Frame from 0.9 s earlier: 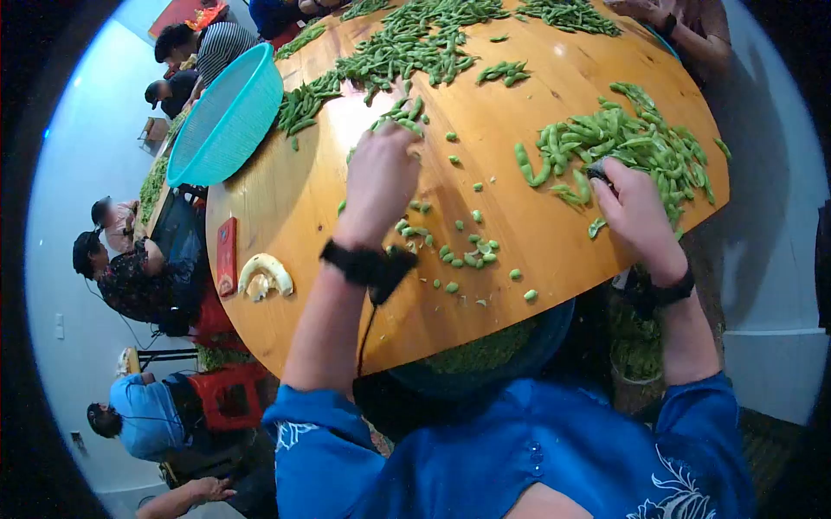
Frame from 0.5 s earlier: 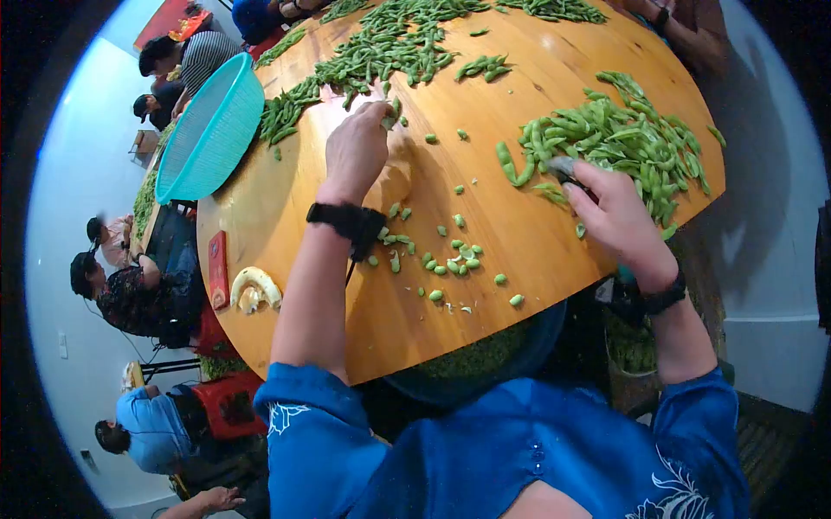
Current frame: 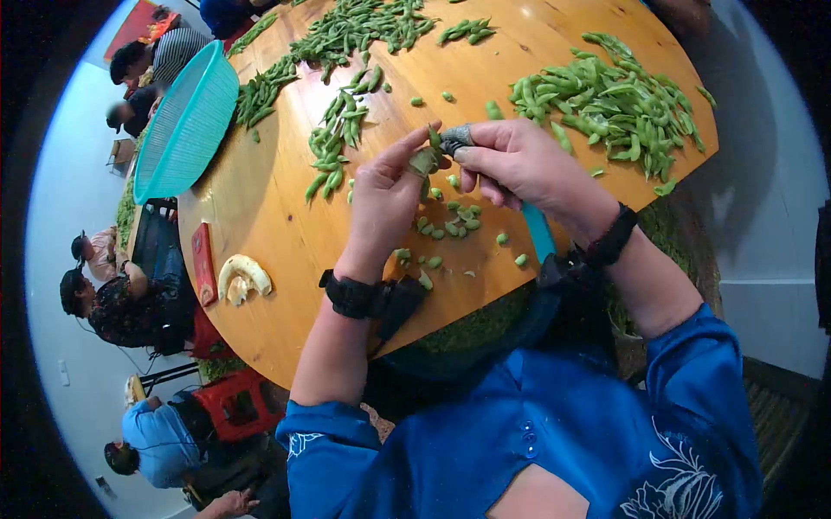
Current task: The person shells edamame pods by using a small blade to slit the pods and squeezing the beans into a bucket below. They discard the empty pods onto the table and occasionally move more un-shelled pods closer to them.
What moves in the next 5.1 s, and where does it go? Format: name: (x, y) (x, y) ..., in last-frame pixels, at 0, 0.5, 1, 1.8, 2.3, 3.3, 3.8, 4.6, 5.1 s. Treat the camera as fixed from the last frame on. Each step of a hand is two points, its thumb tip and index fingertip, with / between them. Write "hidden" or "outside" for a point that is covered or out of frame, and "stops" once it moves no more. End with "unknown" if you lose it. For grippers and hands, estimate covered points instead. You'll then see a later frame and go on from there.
small knife with turquoise handle: (525, 205) (519, 217) (522, 210) (505, 214) (502, 220) (548, 236) (521, 216) (507, 221) (532, 209)
green edamame pod: (434, 143) (441, 149) (432, 145) (423, 150) (424, 156) hidden hidden hidden hidden
green edamame pod: hidden hidden hidden hidden hidden (404, 157) (420, 141) (432, 145) (438, 153)
left hand: (427, 161)/(433, 126) (442, 169)/(442, 133) (428, 162)/(447, 135) (419, 152)/(428, 143) (424, 159)/(440, 162) (385, 127)/(405, 132) (419, 156)/(422, 128) (436, 162)/(430, 132) (426, 155)/(446, 129)
right hand: (460, 157)/(460, 175) (463, 162)/(450, 169) (463, 153)/(455, 157) (449, 157)/(434, 160) (449, 160)/(436, 164) (479, 162)/(458, 151) (458, 160)/(448, 168) (450, 158)/(439, 166) (470, 150)/(466, 158)

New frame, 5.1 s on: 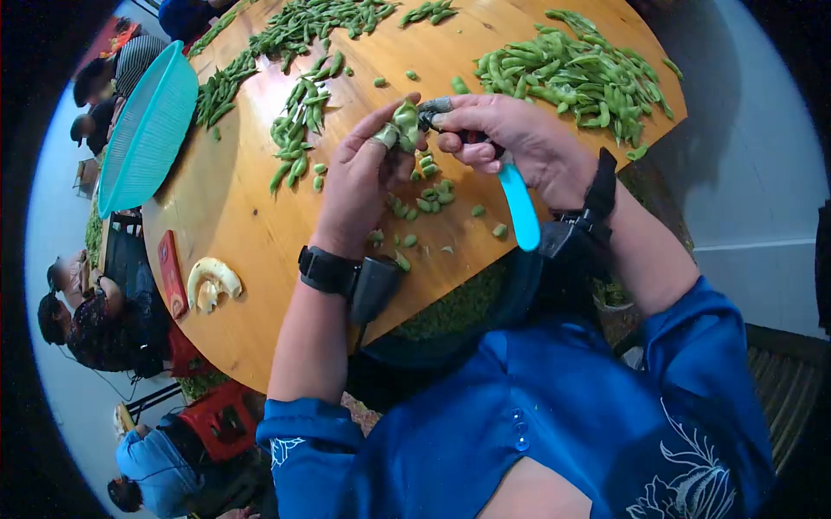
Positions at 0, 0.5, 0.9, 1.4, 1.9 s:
small knife with turquoise handle: (508, 174) (486, 168) (516, 156) (613, 141) (611, 142)
green edamame pod: (406, 125) (388, 111) (422, 98) hidden hidden
bunch of shelled edamame beans: (430, 199) (430, 199) (430, 199) (430, 199) (453, 232)
left hand: (393, 127)/(413, 102) (389, 124)/(405, 134) (387, 140)/(405, 134) (400, 72)/(408, 56) (490, 192)/(499, 166)
right hand: (440, 119)/(435, 127) (420, 114)/(414, 122) (457, 94)/(457, 106) (576, 78)/(579, 92) (577, 80)/(577, 96)

